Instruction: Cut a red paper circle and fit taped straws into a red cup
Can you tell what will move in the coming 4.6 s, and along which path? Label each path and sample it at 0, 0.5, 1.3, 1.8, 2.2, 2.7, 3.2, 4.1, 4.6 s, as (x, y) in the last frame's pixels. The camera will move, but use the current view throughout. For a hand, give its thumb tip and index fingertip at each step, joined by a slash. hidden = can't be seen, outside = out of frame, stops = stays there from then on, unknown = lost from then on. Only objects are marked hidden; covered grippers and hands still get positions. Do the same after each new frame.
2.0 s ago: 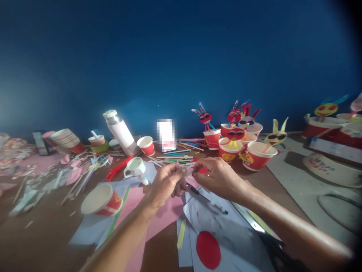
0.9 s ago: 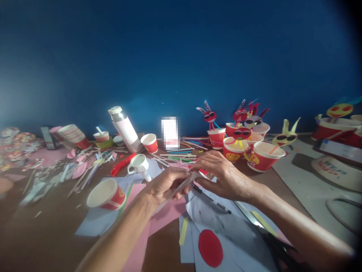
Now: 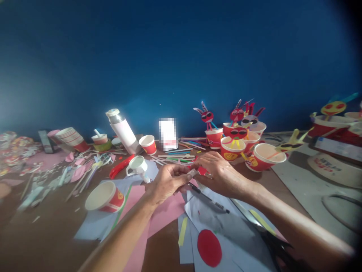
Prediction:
clear tape roll: (192, 174) (192, 175) (188, 178) (189, 179) (194, 180) (196, 182) (196, 182) (197, 177) (195, 178)
bundle of pale straws: (186, 180) (163, 193) hidden hidden hidden hidden hidden hidden hidden
left hand: (195, 174)/(194, 175) (187, 173)/(185, 169) (184, 170)/(187, 163) (184, 170)/(186, 162) (185, 169)/(186, 166) (186, 168)/(188, 168) (187, 168)/(190, 170) (182, 170)/(188, 161) (185, 169)/(190, 163)
right hand: (195, 173)/(192, 170) (198, 175)/(190, 160) (198, 170)/(189, 159) (193, 175)/(187, 164) (199, 176)/(187, 168) (200, 178)/(187, 171) (200, 177)/(190, 173) (198, 175)/(193, 170) (196, 176)/(193, 173)

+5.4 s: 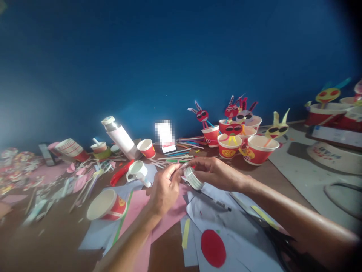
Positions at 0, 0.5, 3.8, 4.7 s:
clear tape roll: (193, 179) (194, 178) hidden (202, 188)
left hand: (183, 169)/(185, 168) (186, 169)/(189, 174) (190, 177)/(196, 171) (190, 177)/(194, 177)

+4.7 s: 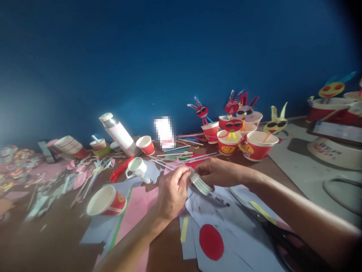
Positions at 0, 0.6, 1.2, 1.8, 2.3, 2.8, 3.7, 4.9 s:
bundle of pale straws: hidden hidden (173, 197) (172, 195) (168, 202) (168, 205) (167, 212) (166, 206)
left hand: (189, 173)/(192, 173) (189, 169)/(190, 178) (189, 169)/(194, 172) (189, 171)/(189, 171) (192, 180)/(198, 172) (190, 174)/(196, 173) stops
right hand: (205, 180)/(206, 185) (207, 182)/(209, 187) (206, 181)/(204, 188) (205, 181)/(195, 182) (206, 180)/(201, 184) (204, 180)/(200, 186) (206, 179)/(207, 184) (201, 178)/(204, 182)

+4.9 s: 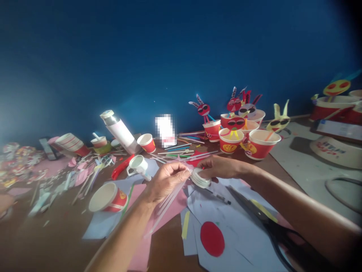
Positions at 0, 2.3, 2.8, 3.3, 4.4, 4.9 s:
clear tape roll: (200, 178) (178, 175) (188, 178) (192, 175) (179, 167) (172, 163)
bundle of pale straws: (167, 203) (175, 211) (178, 211) (186, 211) (184, 208) (186, 202)
left hand: (191, 172)/(191, 176) (169, 174)/(169, 175) (175, 175)/(175, 178) (178, 175)/(180, 177) (167, 173)/(169, 175) (162, 173)/(161, 176)

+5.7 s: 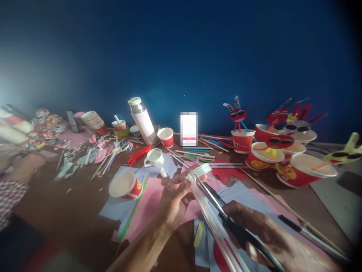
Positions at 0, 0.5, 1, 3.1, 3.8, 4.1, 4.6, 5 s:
clear tape roll: (202, 171) (198, 167) (198, 168) (211, 180) (208, 179) (210, 178) stops
bundle of pale straws: (215, 225) (217, 218) (218, 219) (235, 235) (233, 234) (236, 235) (232, 235) (230, 237)
black-handled scissors: (232, 224) (227, 215) (225, 215) (286, 239) (295, 246) stops
left hand: (193, 180)/(191, 184) (188, 179)/(187, 178) (190, 178)/(189, 179) (208, 191)/(210, 198) (204, 192)/(206, 196) (204, 189)/(207, 185) (203, 187)/(203, 178) (204, 188)/(208, 190)
right hand: (241, 246)/(223, 219) (232, 234)/(217, 215) (223, 231)/(218, 218) (283, 231)/(257, 211) (210, 196)/(207, 193) (210, 196)/(208, 191) (209, 194)/(206, 199) (209, 196)/(213, 207)

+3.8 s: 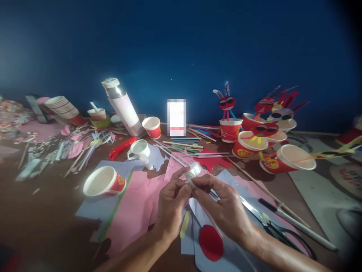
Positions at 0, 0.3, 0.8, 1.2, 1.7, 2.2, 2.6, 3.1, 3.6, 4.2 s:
clear tape roll: (193, 171) (196, 169) (195, 169) (196, 168) (197, 171) (195, 172) (190, 168) (178, 164) (178, 171) hidden
bundle of pale straws: (218, 225) (220, 227) (217, 226) (215, 228) (210, 216) (207, 219) (220, 213) (251, 216) (233, 224) (186, 230)
black-handled scissors: (269, 227) (269, 227) (269, 227) (269, 227) (269, 227) (269, 227) (269, 227) (269, 227) (274, 230) (280, 235)
left hand: (189, 184)/(192, 189) (190, 182)/(193, 177) (189, 179)/(190, 169) (190, 181)/(193, 182) (184, 175)/(192, 166) (192, 182)/(197, 179) (182, 172)/(185, 164) (177, 169)/(176, 162) (189, 177)/(193, 177) (191, 178)/(193, 182)
right hand: (195, 188)/(193, 186) (195, 188)/(194, 183) (195, 186)/(191, 191) (195, 188)/(198, 199) (195, 185)/(197, 191) (194, 188)/(196, 193) (213, 172)/(215, 178) (243, 174)/(243, 181) (225, 182)/(224, 189) (275, 220)/(262, 220)

